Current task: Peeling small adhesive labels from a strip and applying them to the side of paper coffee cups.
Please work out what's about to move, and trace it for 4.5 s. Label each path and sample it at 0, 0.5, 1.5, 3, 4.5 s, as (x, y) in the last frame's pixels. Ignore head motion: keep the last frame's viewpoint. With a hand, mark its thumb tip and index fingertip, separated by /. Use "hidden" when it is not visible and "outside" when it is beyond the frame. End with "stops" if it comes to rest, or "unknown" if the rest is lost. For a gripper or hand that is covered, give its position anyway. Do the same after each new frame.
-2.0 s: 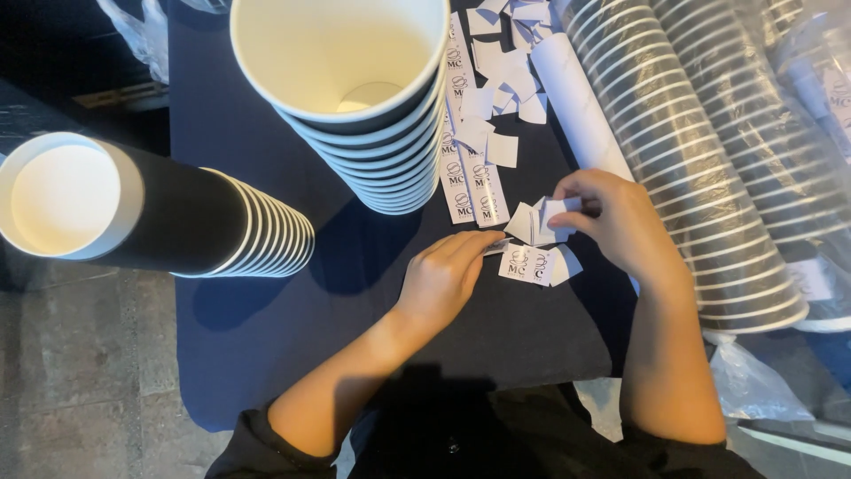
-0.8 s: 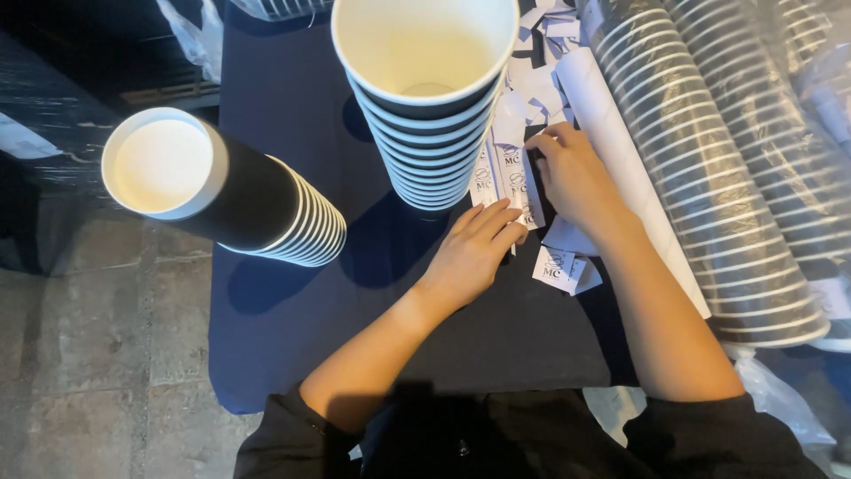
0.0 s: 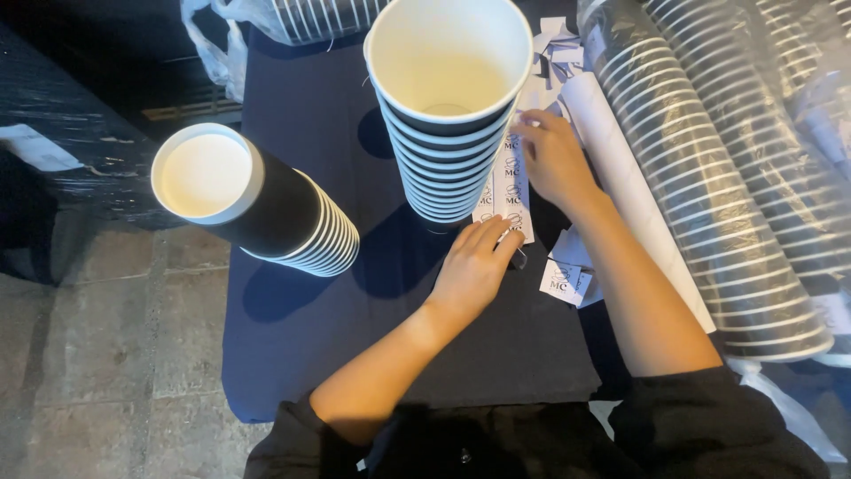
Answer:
white MC logo label: (509, 232) (509, 237) (490, 224) (488, 223) (515, 241)
left hand: (510, 244)/(520, 237) (507, 240)/(499, 226) (492, 253)/(500, 245) (495, 243)/(504, 239) (499, 256)/(497, 256)
right hand: (526, 145)/(511, 133) (512, 239)/(516, 207) (507, 254)/(504, 244) (508, 247)/(508, 242) (583, 110)/(569, 99)

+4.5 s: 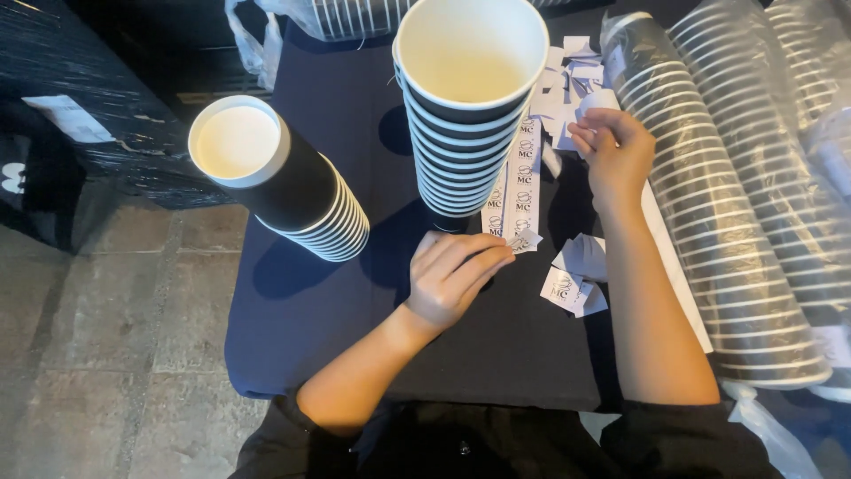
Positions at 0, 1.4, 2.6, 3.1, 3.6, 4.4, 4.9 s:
tall stack of black paper cups: (464, 117) (462, 127) (468, 125) (465, 131) (461, 130) (705, 150) (564, 213)
black paper cup: hidden (468, 221) (477, 230) (486, 242) (476, 241) (495, 226) (481, 126)
white MC logo label: (525, 242) (504, 234) (492, 238) (493, 244) (484, 244) (501, 256) (622, 212)
left hand: (508, 255)/(506, 255) (458, 200)/(469, 174) (465, 221)/(480, 178) (439, 213)/(488, 179) (424, 210)/(472, 179) (513, 262)/(480, 191) (582, 258)/(287, 84)
right hand: (602, 126)/(590, 115) (517, 230)/(573, 171) (494, 226)/(564, 182) (529, 212)/(547, 185) (475, 256)/(531, 180) (661, 200)/(649, 131) (539, 263)/(549, 232)

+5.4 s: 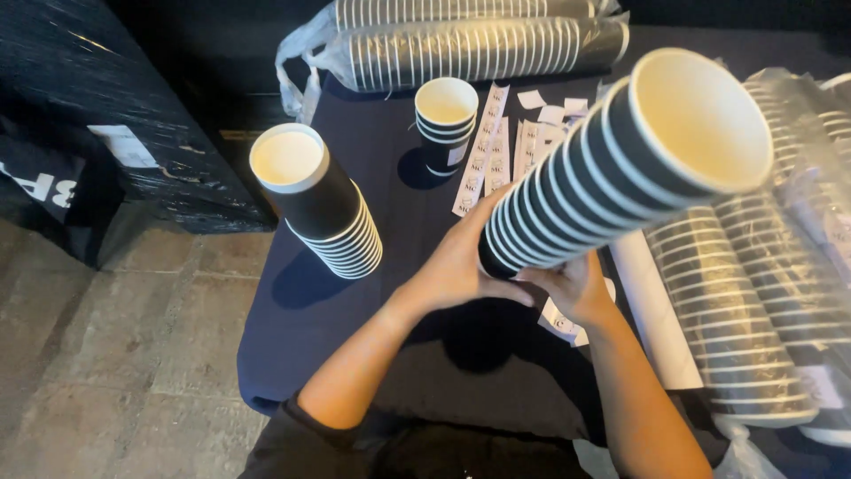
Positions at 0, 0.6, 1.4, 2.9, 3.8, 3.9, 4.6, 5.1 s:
tall stack of black paper cups: (612, 173) (485, 164) (489, 160) (489, 160) (489, 160) (489, 160) (489, 160) (480, 163)
white MC logo label: hidden (561, 319) (530, 287) (510, 265) (517, 267) (522, 268) (520, 259) (526, 257)
left hand: (533, 307)/(515, 174) (492, 243)/(450, 184) (524, 305)/(519, 287) (501, 290)/(512, 285) (496, 264)/(500, 266) (502, 268)/(505, 270) (502, 262)/(504, 262) (481, 240)/(432, 181)
right hand: (510, 268)/(518, 258) (550, 341)/(555, 313) (548, 291)/(545, 288) (518, 299)/(523, 296) (593, 219)/(588, 217) (596, 221)/(590, 210) (529, 258)/(537, 249) (537, 252)/(534, 257)

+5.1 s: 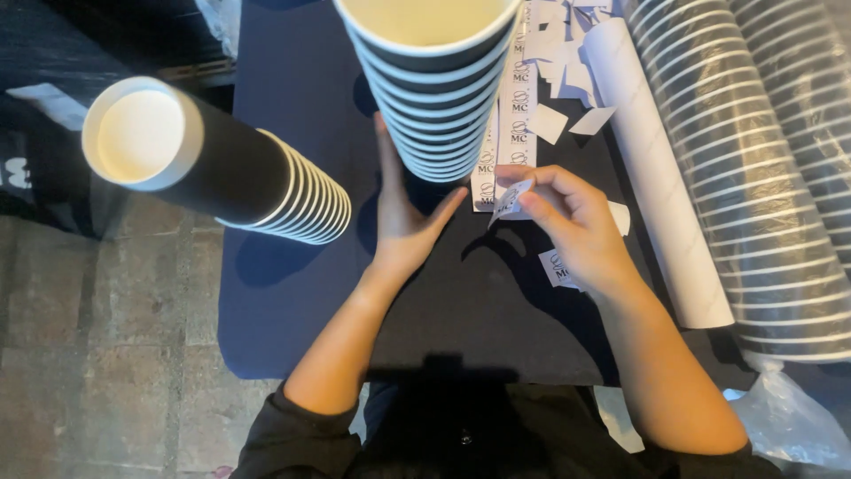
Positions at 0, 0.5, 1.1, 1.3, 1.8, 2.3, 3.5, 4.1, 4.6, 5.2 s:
tall stack of black paper cups: (432, 87) (466, 102) (446, 110) (457, 109) (467, 121) (481, 125) (519, 107) (754, 117) (549, 212) (505, 129)
black paper cup: hidden hidden (465, 203) (470, 207) (474, 210) (483, 222) (464, 223) (427, 150) (658, 20) (531, 62)
white MC logo label: (509, 202) (515, 197) (483, 217) (484, 217) (488, 213) (494, 223) (475, 243) (503, 235) (587, 212) hidden
left hand: (455, 183)/(376, 120) (479, 224)/(425, 141) (444, 187)/(440, 143) (449, 192)/(446, 146) (452, 199)/(446, 148) (459, 208)/(453, 155) (501, 243)/(435, 148) (465, 193)/(386, 101) (676, 244)/outside (493, 249)/(457, 131)
right hand: (522, 194)/(519, 200) (517, 189)/(518, 189) (495, 214)/(503, 219) (496, 215)/(505, 220) (501, 211)/(511, 215) (486, 214)/(527, 206) (498, 235)/(544, 142) (600, 202)/(689, 124) (481, 253)/(503, 165) (484, 236)/(500, 166)

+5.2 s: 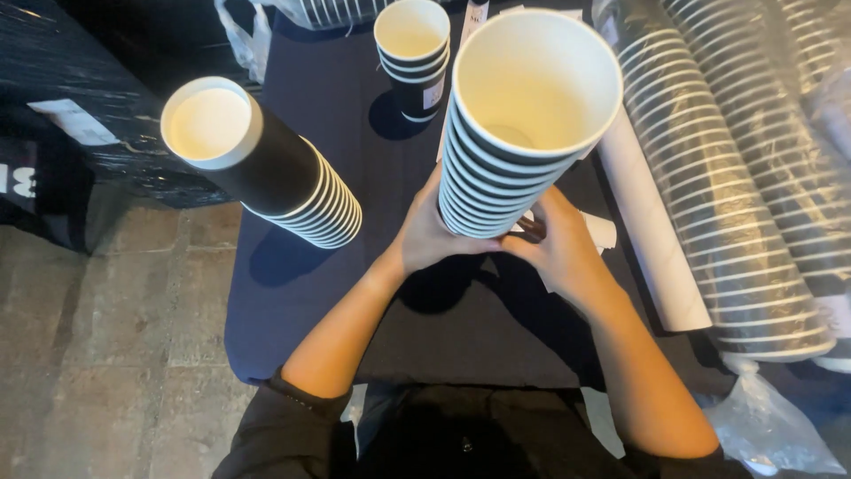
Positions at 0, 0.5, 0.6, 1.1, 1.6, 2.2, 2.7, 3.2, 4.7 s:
tall stack of black paper cups: (512, 146) (484, 124) (478, 124) (482, 107) stops
black paper cup: (535, 90) (511, 74) (506, 74) (504, 58) stops
white MC logo label: hidden (557, 272) (553, 272) (517, 237) (497, 212) (500, 206) (502, 205) (501, 205) (533, 214)
left hand: (499, 251)/(470, 146) (487, 215)/(438, 141) (478, 215)/(432, 139) (487, 236)/(500, 232) (487, 228)/(487, 224) (493, 227)/(494, 225) (488, 228)/(498, 225) (486, 228)/(498, 224) (480, 204)/(400, 153)
right hand: (489, 242)/(505, 180) (549, 292)/(550, 266) (548, 292)/(546, 270) (525, 232)/(524, 222) (542, 202)/(537, 206) (503, 238)/(504, 229) (505, 235)/(509, 227) (507, 234)/(511, 228) (540, 208)/(545, 212)

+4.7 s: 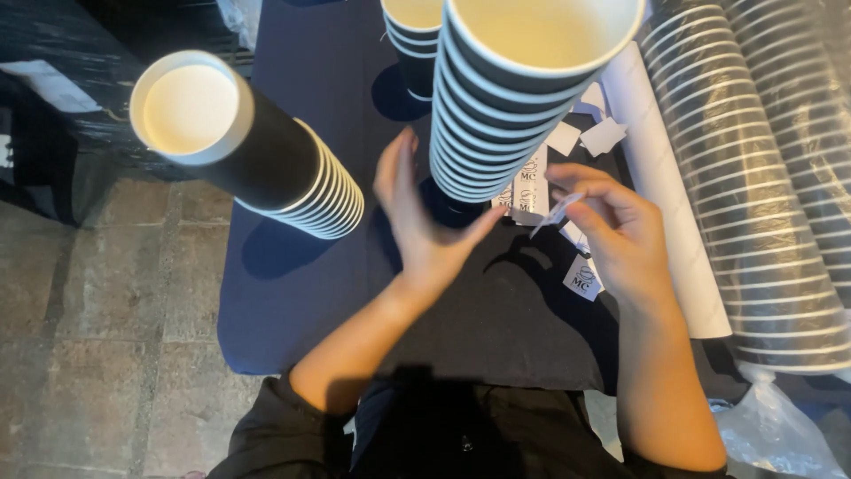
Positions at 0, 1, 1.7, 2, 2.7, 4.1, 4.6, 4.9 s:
tall stack of black paper cups: (505, 96) (473, 96) (463, 110) (484, 113) (497, 119) (466, 123) (474, 122) (472, 101)
black paper cup: (543, 32) hidden hidden hidden hidden hidden hidden (479, 22)
white MC logo label: (556, 213) (561, 233) (556, 251) (509, 249) (504, 240) (479, 246) (490, 247) hidden
left hand: (498, 200)/(413, 141) (510, 222)/(427, 113) (485, 238)/(439, 131) (459, 186)/(443, 124) (476, 192)/(454, 127) (495, 243)/(467, 160) (503, 263)/(453, 141) (495, 207)/(431, 126)
right hand: (565, 207)/(569, 211) (578, 215)/(571, 217) (565, 235)/(564, 239) (523, 245)/(531, 246) (519, 235)/(530, 239) (499, 251)/(530, 204) (497, 257)/(539, 207) (529, 221)/(532, 204)

